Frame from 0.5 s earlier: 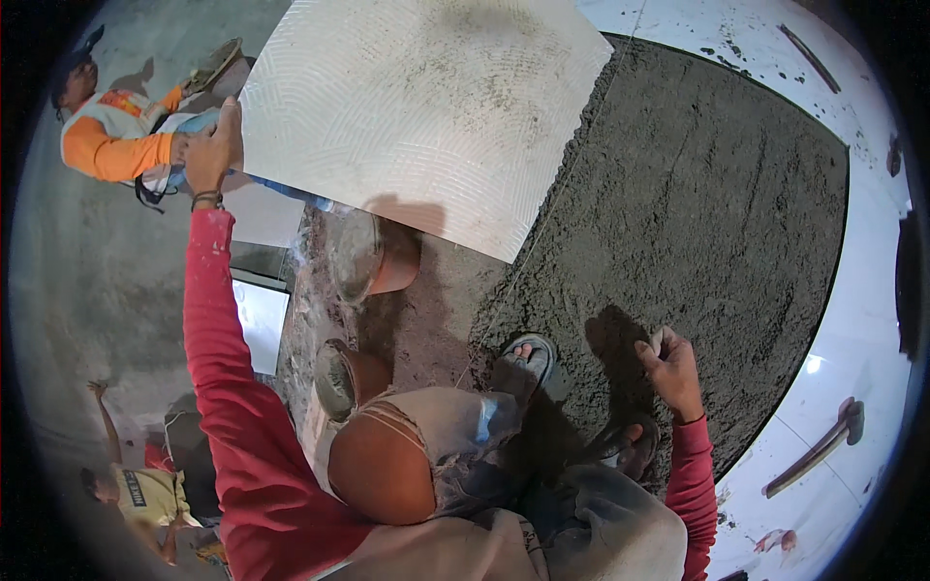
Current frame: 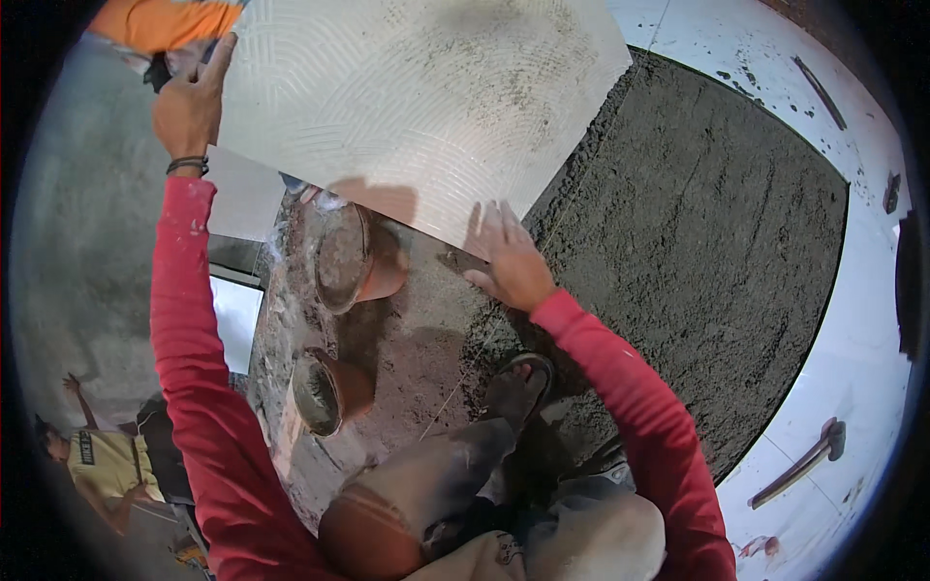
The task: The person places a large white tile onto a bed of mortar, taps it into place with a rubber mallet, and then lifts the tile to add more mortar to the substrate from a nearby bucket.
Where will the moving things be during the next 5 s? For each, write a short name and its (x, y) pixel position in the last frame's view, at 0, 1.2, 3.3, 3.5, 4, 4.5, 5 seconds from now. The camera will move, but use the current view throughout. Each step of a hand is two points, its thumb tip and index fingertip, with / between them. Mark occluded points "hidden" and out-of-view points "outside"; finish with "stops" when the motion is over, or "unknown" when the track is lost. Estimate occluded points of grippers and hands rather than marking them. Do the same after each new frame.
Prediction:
large white tile: (429, 109) (438, 45) (324, 157) (415, 84) (526, 23) (494, 50) (513, 89)
empty orange bucket: hidden hidden (323, 169) (323, 169) (459, 84) (440, 101) (342, 148)
left hand: (230, 52)/(203, 86) (199, 110)/(195, 120) (301, 137)/(306, 132) (349, 166)/(355, 152) (463, 106)/(488, 117) (461, 113)/(467, 115) (463, 75)/(479, 71)
right hand: (472, 273)/(491, 210) (492, 262)/(500, 242) unknown

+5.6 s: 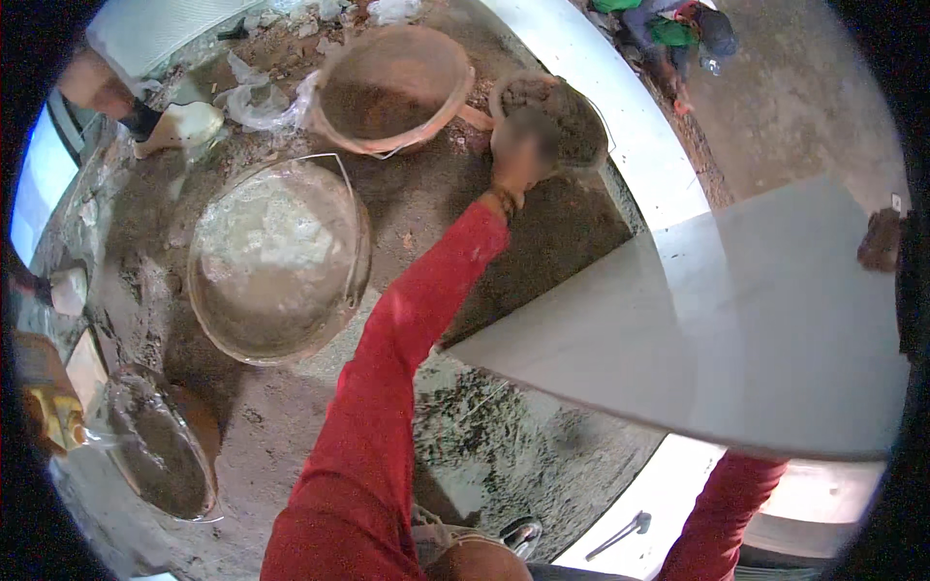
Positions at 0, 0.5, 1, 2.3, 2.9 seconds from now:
large white tile: (712, 327) (720, 261) (681, 241) (624, 222) (553, 193)
bucket filled with mortar: (551, 125) (523, 207) (527, 220) (456, 186) hidden
left hand: (534, 134)/(534, 148) (509, 229)/(523, 238) (468, 238)/(479, 249) (454, 198)/(455, 198) (404, 234)/(425, 220)
right hand: (883, 265)/(871, 245) (873, 150)/(865, 125) unknown

